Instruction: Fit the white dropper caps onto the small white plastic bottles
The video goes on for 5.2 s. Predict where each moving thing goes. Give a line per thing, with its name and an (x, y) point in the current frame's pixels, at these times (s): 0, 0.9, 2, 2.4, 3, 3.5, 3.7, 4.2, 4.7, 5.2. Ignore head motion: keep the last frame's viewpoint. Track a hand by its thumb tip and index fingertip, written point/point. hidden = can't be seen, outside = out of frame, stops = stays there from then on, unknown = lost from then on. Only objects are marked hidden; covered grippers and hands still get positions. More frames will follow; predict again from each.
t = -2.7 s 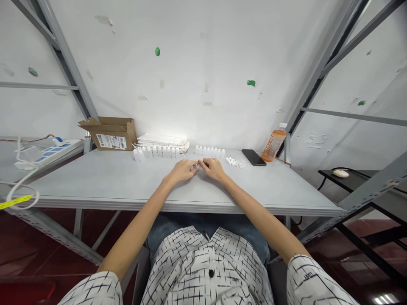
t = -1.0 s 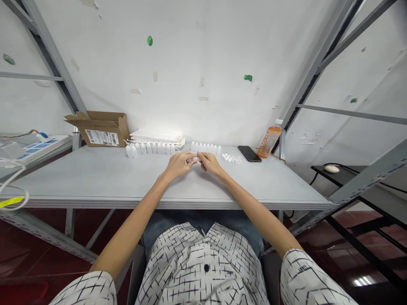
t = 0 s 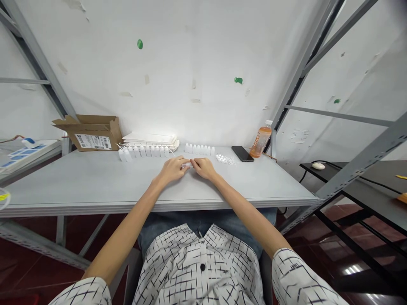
small white plastic bottle: (187, 164) (187, 163) (188, 162) (187, 161) (188, 162) (189, 161) (189, 159) (188, 157) stops
left hand: (188, 165)/(191, 163) (189, 164)/(190, 162) (188, 163)/(190, 162) (190, 162)/(193, 161) (191, 163)/(194, 161) (190, 163)/(191, 160) (190, 162)/(192, 160) (191, 159)/(192, 156) stops
right hand: (191, 160)/(195, 170) (192, 158)/(196, 166) (193, 159)/(195, 165) (190, 157)/(194, 164) (190, 157)/(195, 164) (192, 152)/(198, 165) (197, 148)/(196, 158) (194, 153)/(197, 155) (195, 155)/(196, 153) (196, 153)/(193, 150)

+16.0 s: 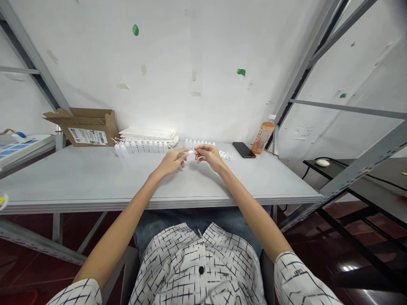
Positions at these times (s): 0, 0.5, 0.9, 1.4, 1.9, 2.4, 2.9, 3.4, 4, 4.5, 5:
small white plastic bottle: (187, 153) (187, 153) (187, 153) (187, 154) (187, 154) (187, 154) (185, 153) (140, 136) (125, 147) hidden hidden
white dropper cap: (191, 152) (191, 153) (191, 153) (191, 153) (190, 153) (191, 152) (189, 151) (143, 131) hidden hidden hidden
left hand: (189, 154)/(192, 152) (189, 154)/(192, 153) (189, 154)/(192, 153) (188, 154)/(192, 153) (188, 155)/(192, 154) (188, 154)/(191, 151) (185, 153)/(189, 151) (146, 135)/(143, 129) (131, 147)/(125, 145) (138, 152)/(134, 150) unknown

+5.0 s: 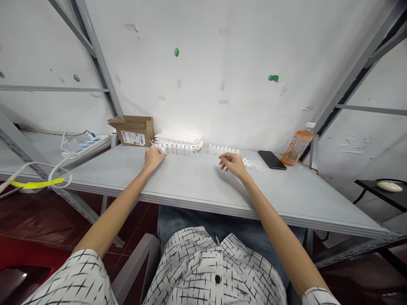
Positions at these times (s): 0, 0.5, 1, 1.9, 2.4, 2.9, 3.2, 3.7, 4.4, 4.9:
small white plastic bottle: (237, 152) (237, 152) (237, 152) (239, 153) (245, 151) (216, 158) (209, 157) (206, 155) stops
right hand: (222, 159)/(219, 160) (222, 161)/(218, 162) (223, 163)/(218, 164) (237, 153)/(236, 149) (241, 149)/(240, 149) (218, 158)/(219, 158) (226, 149)/(226, 151) (265, 161)/(261, 160) (262, 164)/(259, 162) (263, 157)/(260, 156)

